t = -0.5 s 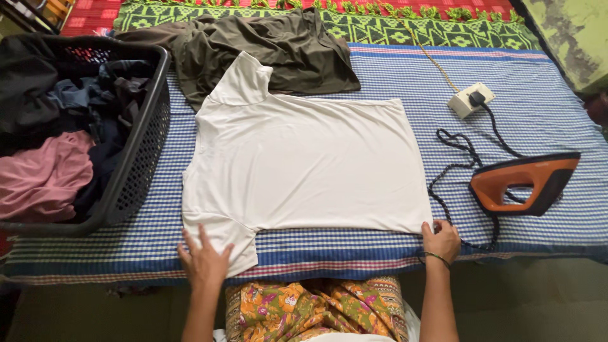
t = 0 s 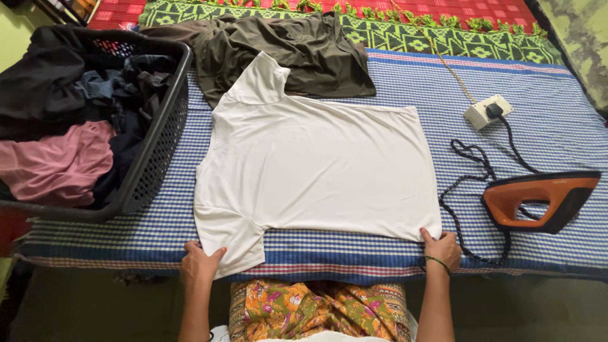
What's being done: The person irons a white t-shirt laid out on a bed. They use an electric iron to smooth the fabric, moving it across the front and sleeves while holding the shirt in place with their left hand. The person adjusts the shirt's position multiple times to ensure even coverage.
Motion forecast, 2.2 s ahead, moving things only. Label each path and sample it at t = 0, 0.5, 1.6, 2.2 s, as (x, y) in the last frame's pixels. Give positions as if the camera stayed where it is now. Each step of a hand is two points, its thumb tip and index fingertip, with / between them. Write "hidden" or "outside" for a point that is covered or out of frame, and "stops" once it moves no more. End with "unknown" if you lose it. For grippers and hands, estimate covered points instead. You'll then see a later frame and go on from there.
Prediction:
left hand: (224, 249)/(195, 248) (226, 255)/(213, 261) (216, 247)/(216, 240) (193, 238)/(201, 228)
right hand: (421, 230)/(441, 237) (428, 227)/(439, 236) (442, 226)/(437, 229) (484, 201)/(475, 200)

